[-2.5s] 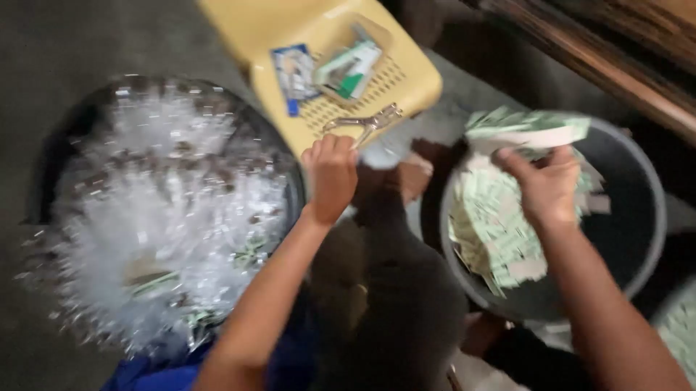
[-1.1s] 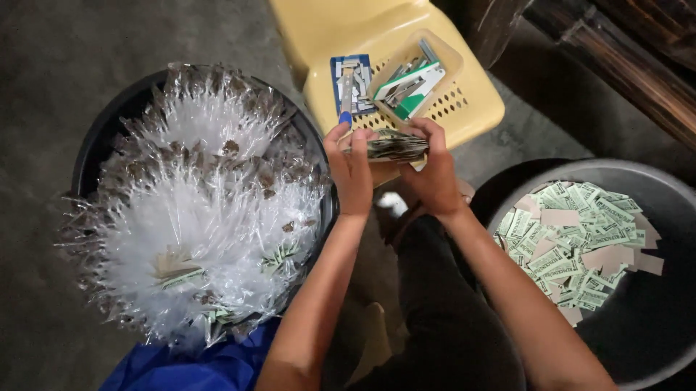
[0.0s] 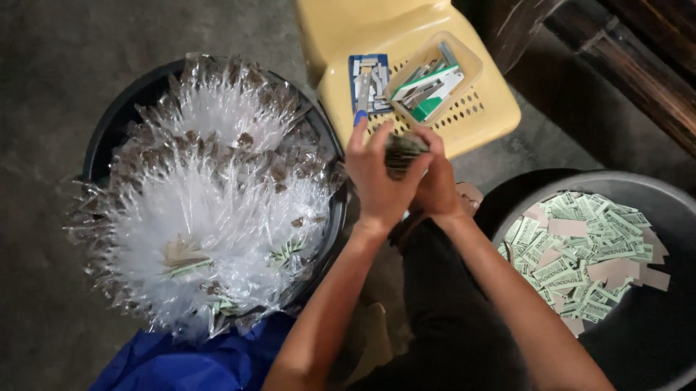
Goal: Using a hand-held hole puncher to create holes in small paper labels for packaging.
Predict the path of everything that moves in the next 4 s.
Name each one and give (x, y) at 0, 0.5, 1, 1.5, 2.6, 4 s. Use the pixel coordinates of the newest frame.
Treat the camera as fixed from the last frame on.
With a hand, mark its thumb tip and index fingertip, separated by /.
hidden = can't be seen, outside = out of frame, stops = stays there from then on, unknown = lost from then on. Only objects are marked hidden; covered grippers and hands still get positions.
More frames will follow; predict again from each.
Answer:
left hand: (434, 152)/(391, 118) (382, 140)/(368, 125) (392, 135)/(390, 133) (367, 135)/(378, 133) (368, 136)/(379, 133) (382, 130)/(381, 124)
right hand: (400, 166)/(419, 128) (398, 168)/(407, 140) (395, 170)/(406, 142) (402, 174)/(408, 138) (400, 165)/(419, 139) (395, 163)/(414, 123)

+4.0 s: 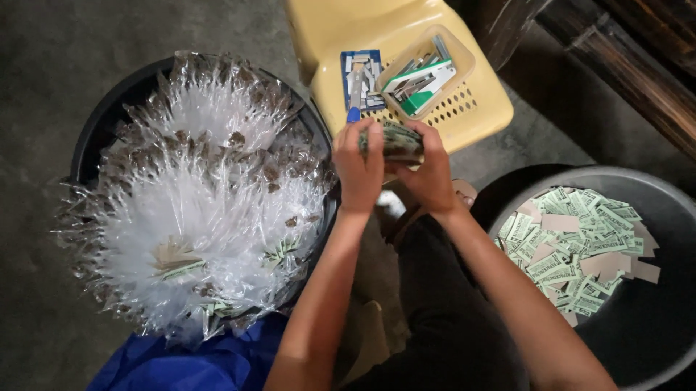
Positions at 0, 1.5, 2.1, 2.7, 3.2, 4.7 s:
stack of green paper labels: (394, 143) (392, 149) (432, 126) (403, 130) (371, 140) (396, 157)
left hand: (375, 128)/(374, 122) (382, 138)/(378, 131) (423, 171)/(369, 131) (391, 138)/(376, 125) (382, 128)/(360, 116) (383, 137)/(366, 114)
right hand: (389, 161)/(408, 120) (383, 167)/(386, 126) (426, 140)/(443, 124) (404, 161)/(426, 128) (381, 152)/(377, 129) (396, 164)/(396, 145)

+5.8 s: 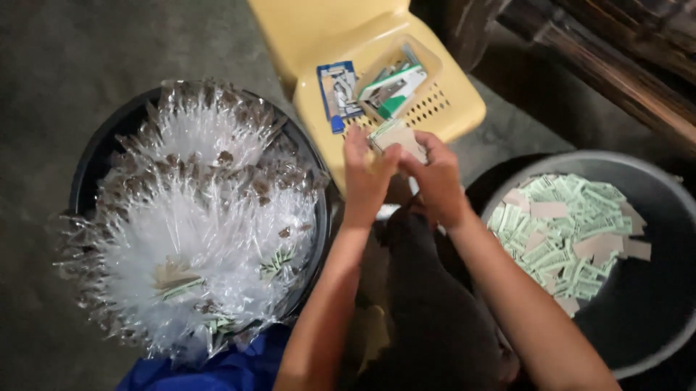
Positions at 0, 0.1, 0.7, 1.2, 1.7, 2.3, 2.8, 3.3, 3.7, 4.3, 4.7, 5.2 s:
stack of green paper labels: (396, 140) (399, 155) outside (578, 254) (574, 255) (645, 271) (662, 255) (679, 282) (683, 305) outside outside outside
metal hole puncher: hidden hidden (679, 337) (550, 271) (550, 271) hidden hidden hidden hidden hidden hidden hidden
loose handful of green labels: hidden hidden hidden hidden (558, 244) outside (695, 291) outside hidden hidden hidden hidden
left hand: (400, 154)/(357, 129) (432, 155)/(415, 149) outside (629, 281)/(586, 257) (606, 285)/(577, 261) (693, 308)/(643, 278) outside/(675, 251) outside/(659, 275) outside outside outside/(693, 264) outside
right hand: (400, 153)/(406, 134) (414, 170)/(424, 150) (622, 332)/outside (568, 268)/(566, 281) (542, 252)/(552, 252) outside (691, 305)/(691, 299) outside (688, 326)/outside (690, 350)/outside outside outside

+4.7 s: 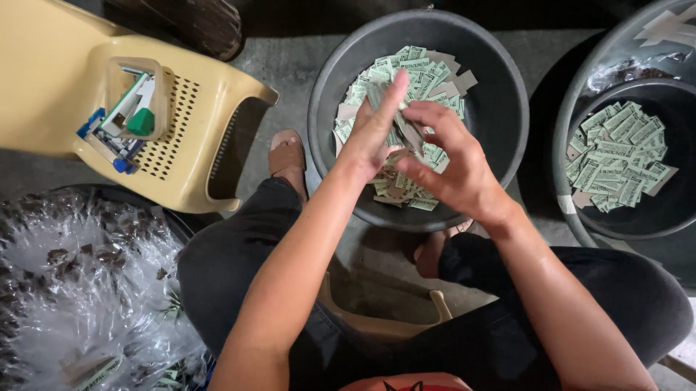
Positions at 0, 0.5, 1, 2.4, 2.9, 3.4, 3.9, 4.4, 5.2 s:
stack of green paper labels: (397, 117) (397, 116) (434, 116) (423, 119) (421, 125) (432, 126) (428, 129) (443, 132) (421, 137)
left hand: (405, 77)/(396, 80) (387, 57)/(385, 73) (451, 70)/(414, 90) (412, 65)/(403, 78) (413, 62)/(420, 93) (432, 72)/(411, 86) (412, 72)/(422, 93) (452, 78)/(440, 94) (399, 81)/(411, 102)
right hand: (400, 166)/(407, 112) (427, 133)/(416, 114) (462, 121)/(455, 98) (433, 141)/(444, 112) (445, 139)/(442, 114) (441, 136)/(438, 93) (454, 138)/(439, 119) (466, 131)/(456, 109) (448, 138)/(431, 115)

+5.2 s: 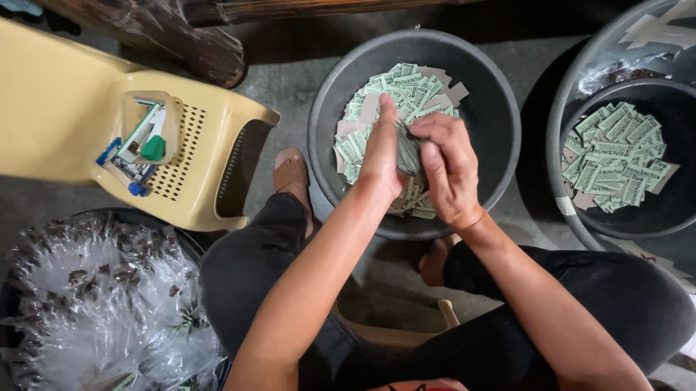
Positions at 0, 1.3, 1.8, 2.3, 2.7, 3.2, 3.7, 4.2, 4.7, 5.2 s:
stack of green paper labels: (408, 148) (410, 141) (420, 149) (402, 168) (388, 136) (335, 112) (299, 113) (258, 112) (297, 117) (342, 147)
small black basin of labels: (633, 157) (633, 157) (633, 157) (633, 157) (655, 129) (509, 111) (403, 139) stops
large dark gray basin of labels: (414, 134) (414, 134) (414, 134) (414, 134) (414, 134) (414, 134) (414, 134) (422, 134) (412, 143) (386, 172)
left hand: (384, 98)/(399, 116) (412, 96)/(389, 93) (428, 102)/(413, 98) (428, 149)/(419, 133) (409, 114)/(399, 93) (351, 75)/(336, 56) (305, 79)/(316, 59) (256, 66)/(281, 60) (295, 75)/(305, 55) (345, 115)/(338, 80)
right hand: (429, 147)/(413, 127) (422, 147)/(426, 113) (428, 178)/(438, 137) (622, 222)/(632, 225) (621, 220)/(627, 214) (548, 215)/(542, 215) (413, 153)/(423, 136) (354, 207)/(355, 188) (336, 230)/(337, 197) (384, 216)/(393, 213)

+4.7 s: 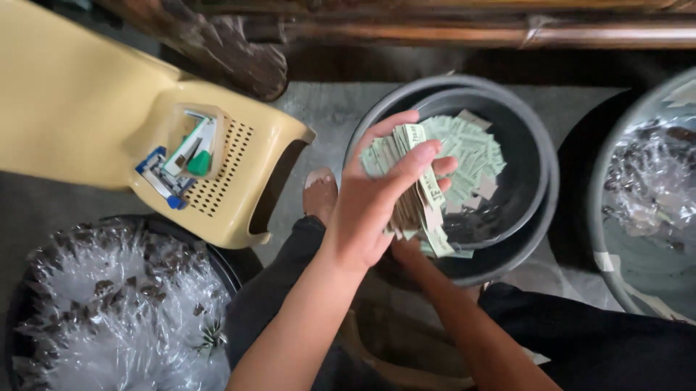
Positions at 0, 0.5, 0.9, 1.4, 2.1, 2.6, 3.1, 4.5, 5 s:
stack of green paper labels: (411, 185) (441, 213) (464, 209) (471, 209) (473, 225) (453, 219) (501, 238) (464, 212) (449, 194)
metal hole puncher: hidden (492, 260) (508, 230) (525, 232) (542, 208) (504, 222) (546, 232) (521, 195) (517, 213)
large dark gray basin of labels: (451, 180) (449, 220) stops
left hand: (430, 151)/(420, 120) (461, 189)/(445, 146) (497, 202)/(479, 175) (506, 211)/(490, 165) (520, 234)/(458, 178) (505, 217)/(478, 168) (548, 270)/(514, 213) (496, 228)/(469, 197) (471, 212)/(445, 172)
right hand: (367, 260)/(369, 226) (447, 270)/(458, 268) (463, 253)/(504, 200) (485, 250)/(525, 200) (565, 190)/(608, 166) (501, 228)/(496, 213) (515, 236)/(506, 241) (490, 221)/(502, 206) (497, 234)/(504, 209)

